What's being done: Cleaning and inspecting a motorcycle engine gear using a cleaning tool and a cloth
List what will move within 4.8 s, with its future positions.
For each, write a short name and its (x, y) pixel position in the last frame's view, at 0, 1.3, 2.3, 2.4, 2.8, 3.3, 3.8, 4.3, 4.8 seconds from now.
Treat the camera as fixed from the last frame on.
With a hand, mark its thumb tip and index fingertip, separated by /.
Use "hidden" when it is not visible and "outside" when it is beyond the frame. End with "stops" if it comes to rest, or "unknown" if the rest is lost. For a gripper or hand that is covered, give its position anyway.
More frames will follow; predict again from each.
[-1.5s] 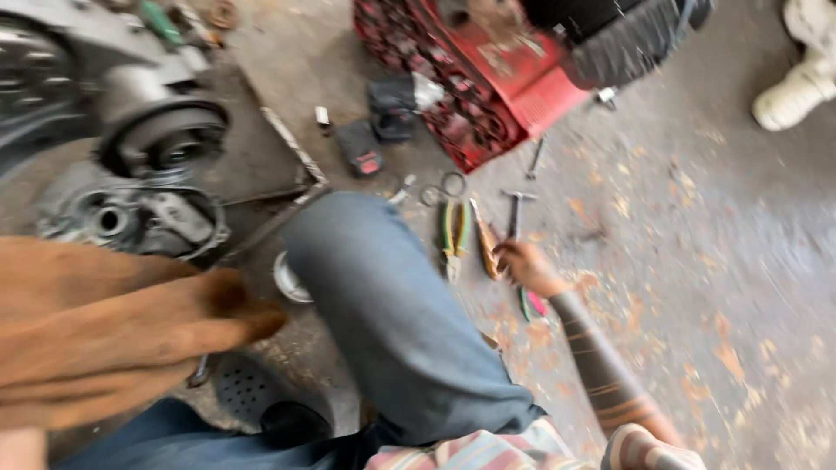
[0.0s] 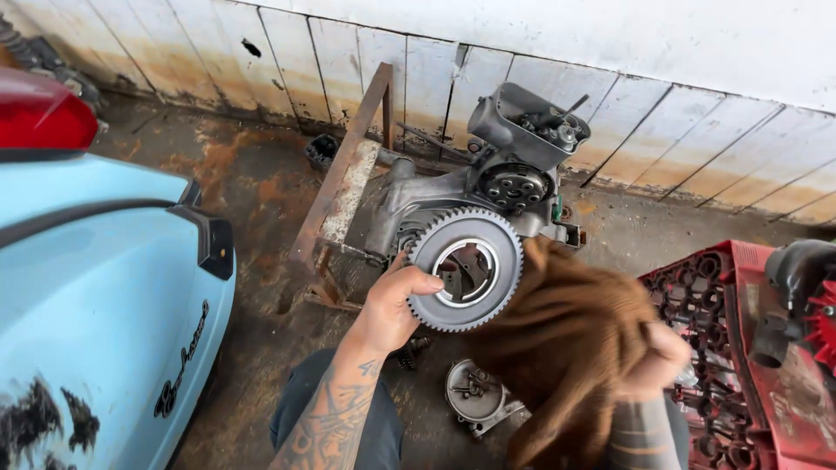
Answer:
large steel ring gear: (465, 270) (470, 245) (441, 253) (447, 261) (464, 286) (479, 252) (429, 260) (472, 281) (491, 284)
brown cloth: (564, 350) (521, 333) (496, 317) (489, 329) (506, 300) (498, 306) (473, 300) (493, 301) (501, 329)
left hand: (437, 304)/(435, 295) (464, 283)/(485, 216) (384, 243)/(428, 224) (412, 255)/(436, 213) (457, 279)/(494, 252) (429, 267)/(453, 265) (379, 261)/(414, 205) (449, 309)/(473, 231) (449, 288)/(457, 284)
right hand: (647, 340)/(587, 281) (478, 336)/(486, 309) (472, 357)/(468, 341) (479, 373)/(476, 349) (485, 353)/(480, 298) (459, 356)/(458, 309) (443, 345)/(447, 302) (459, 356)/(459, 325) (456, 361)/(459, 360)

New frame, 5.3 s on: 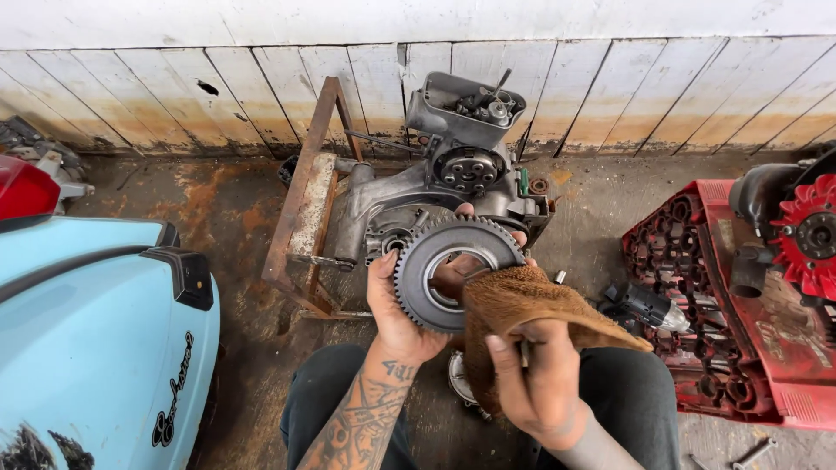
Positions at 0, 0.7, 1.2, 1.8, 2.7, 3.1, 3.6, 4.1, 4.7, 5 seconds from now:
large steel ring gear: (458, 275) (488, 287) (481, 282) (477, 282) (475, 286) (454, 295) (488, 276) (430, 274) (431, 267) (447, 274)
brown cloth: (529, 316) (518, 317) (497, 297) (492, 298) (498, 305) (467, 353) (503, 293) (554, 337) (517, 326) (485, 305)
left hand: (392, 253)/(464, 226) (433, 276)/(467, 262) (453, 284)/(487, 252) (459, 279)/(492, 235) (444, 273)/(469, 226) (428, 275)/(449, 229) (509, 321)/(482, 219) (346, 240)/(449, 201) (362, 251)/(435, 195) (385, 250)/(463, 208)
right hand: (497, 343)/(513, 326) (470, 329)/(492, 342) (472, 321)/(492, 312) (468, 319)/(487, 301) (481, 306)/(510, 313) (472, 309)/(491, 297) (502, 305)/(527, 305) (621, 305)/(648, 297) (560, 324)/(585, 292) (475, 328)/(487, 295)

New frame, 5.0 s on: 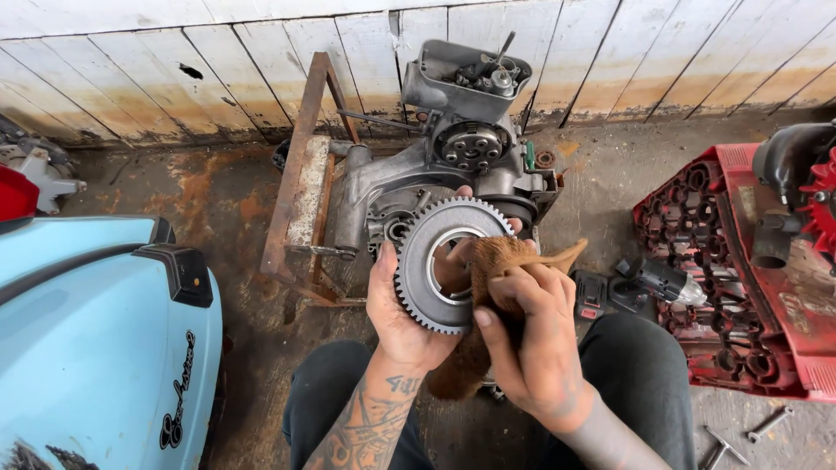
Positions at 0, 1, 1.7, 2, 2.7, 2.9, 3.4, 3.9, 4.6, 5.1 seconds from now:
large steel ring gear: (455, 265) (477, 280) (464, 271) (439, 264) (468, 273) (458, 271) (464, 273) (450, 272) (476, 271) (454, 252)
brown cloth: (496, 294) (497, 271) (495, 277) (500, 292) (501, 259) (487, 259) (490, 261) (520, 286) (484, 335) (472, 336)
left hand: (386, 242)/(469, 192) (438, 263)/(491, 234) (420, 266)/(465, 213) (375, 242)/(449, 201) (462, 267)/(484, 213) (441, 263)/(468, 206) (455, 271)/(469, 212) (411, 281)/(446, 269) (479, 321)/(483, 217) (448, 259)/(459, 198)
right hand: (486, 318)/(498, 284) (472, 324)/(493, 287) (473, 312)/(506, 255) (491, 336)/(520, 257) (473, 328)/(477, 260) (473, 317)/(480, 264) (485, 320)/(495, 272) (528, 308)/(578, 225) (474, 341)/(493, 276) (466, 311)/(471, 250)

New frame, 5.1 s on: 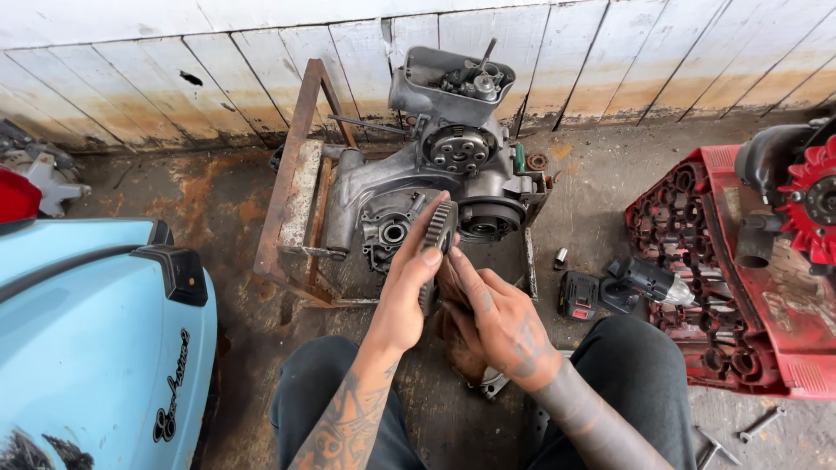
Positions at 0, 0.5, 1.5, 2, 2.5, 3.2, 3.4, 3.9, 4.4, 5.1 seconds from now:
large steel ring gear: (439, 251) (444, 252) (471, 285) (439, 298) (454, 293) (463, 289) (464, 286) (465, 294) (431, 279) (455, 292)
brown cloth: (460, 333) (449, 310) (462, 361) (493, 307) (463, 339) (465, 357) (467, 347) (464, 336) (512, 334) (480, 323)
left hand: (433, 257)/(443, 198) (454, 265)/(451, 209) (466, 347)/(494, 238) (391, 332)/(451, 226) (416, 311)/(474, 229) (409, 266)/(440, 270) (412, 264)/(463, 253) (426, 268)/(482, 254) (368, 254)/(453, 203) (410, 296)/(476, 223)
right hand: (455, 309)/(456, 249) (447, 308)/(445, 267) (467, 336)/(491, 288) (473, 335)/(505, 311) (453, 357)/(466, 317) (461, 356)/(483, 328) (466, 344)/(492, 309) (455, 342)/(454, 297) (539, 316)/(570, 285) (467, 346)/(466, 336)

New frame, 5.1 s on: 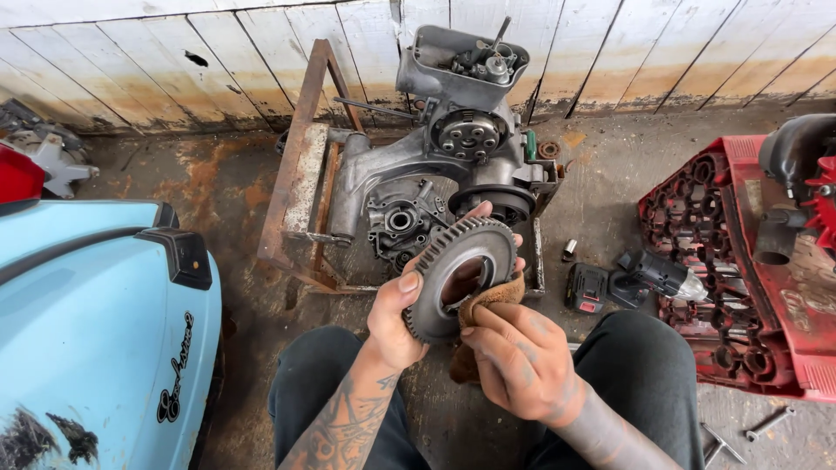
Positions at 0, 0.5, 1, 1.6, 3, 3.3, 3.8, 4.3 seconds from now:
large steel ring gear: (461, 281) (462, 264) (445, 277) (458, 279) (472, 285) (490, 281) (504, 265) (475, 266)
brown cloth: (486, 313) (482, 285) (527, 270) (492, 309) (515, 282) (459, 391) (513, 349) (535, 331)
left hand: (414, 282)/(486, 211) (450, 297)/(482, 205) (415, 336)/(469, 212) (442, 351)/(484, 221) (475, 361)/(492, 227) (514, 335)/(529, 245) (429, 261)/(468, 213) (434, 291)/(460, 267)
right hand: (471, 336)/(471, 326) (475, 315)/(475, 287) (572, 238)/(598, 210) (508, 317)/(517, 329) (538, 268)/(547, 256) (534, 329)/(501, 278) (561, 292)/(528, 265) (611, 282)/(593, 234)

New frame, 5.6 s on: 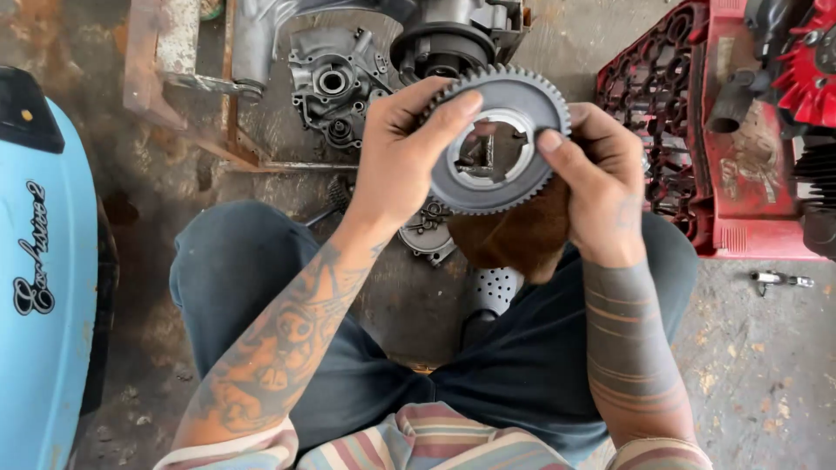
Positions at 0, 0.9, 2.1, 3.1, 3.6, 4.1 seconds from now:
large steel ring gear: (494, 141) (680, 89) (522, 157) outside outside outside
brown cloth: (512, 235) (551, 198) (434, 179) (35, 193) (142, 183) (121, 133)
left hand: (470, 106)/(486, 99) (532, 126)/(553, 145) (472, 189)/(463, 171) outside (107, 143)/(113, 132) (130, 143)/(134, 143)
right hand: (548, 142)/(542, 122) (738, 109)/(731, 83) (585, 116)/(575, 112) outside outside outside

